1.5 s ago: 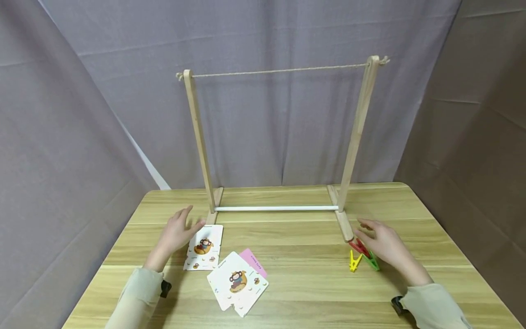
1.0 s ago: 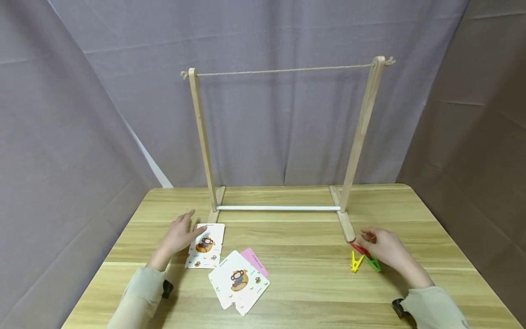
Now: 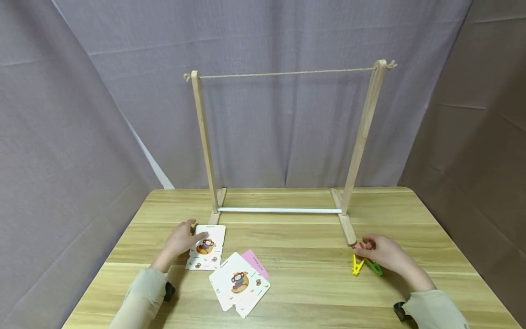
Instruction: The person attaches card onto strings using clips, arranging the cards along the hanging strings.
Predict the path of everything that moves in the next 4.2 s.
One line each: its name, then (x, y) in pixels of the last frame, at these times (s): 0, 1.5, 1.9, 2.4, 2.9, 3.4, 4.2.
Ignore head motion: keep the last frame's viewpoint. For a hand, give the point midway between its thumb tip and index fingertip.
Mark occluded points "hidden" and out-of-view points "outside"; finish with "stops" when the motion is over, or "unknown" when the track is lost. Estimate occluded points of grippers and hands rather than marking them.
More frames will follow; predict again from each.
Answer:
white monkey picture card: (206, 247) (204, 244) (202, 242) (203, 237) (204, 228) (207, 214) (212, 193)
left hand: (211, 226) (211, 227) (214, 225) (216, 223) (216, 214) (219, 200) (223, 182)

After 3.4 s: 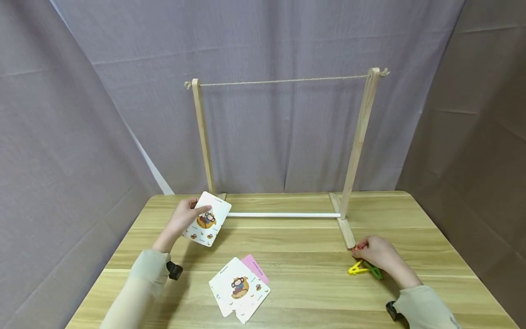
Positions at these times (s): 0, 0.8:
white monkey picture card: (206, 219) (212, 198)
left hand: (219, 205) (223, 187)

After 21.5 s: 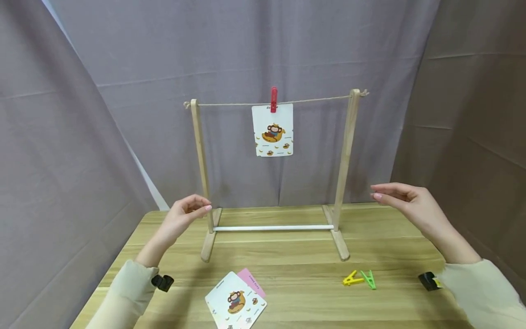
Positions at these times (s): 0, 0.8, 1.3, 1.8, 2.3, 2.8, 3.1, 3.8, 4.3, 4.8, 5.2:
left hand: (220, 206) (218, 221) (221, 233) (223, 248) (225, 253) (227, 264) (227, 267) (232, 274) (234, 278) stops
right hand: (382, 194) (384, 212) (380, 224) (376, 232) (376, 238) (377, 242) (379, 245) (386, 249) (384, 249) (379, 249) (378, 251)

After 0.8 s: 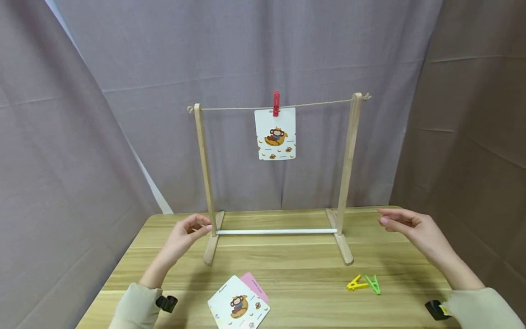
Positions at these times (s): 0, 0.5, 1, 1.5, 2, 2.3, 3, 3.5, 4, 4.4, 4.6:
left hand: (221, 225) (224, 237) (225, 252) (228, 257) (230, 268) (229, 271) (235, 278) (237, 283) stops
right hand: (388, 216) (384, 228) (380, 236) (380, 242) (381, 247) (383, 249) (391, 253) (389, 254) (384, 254) stops

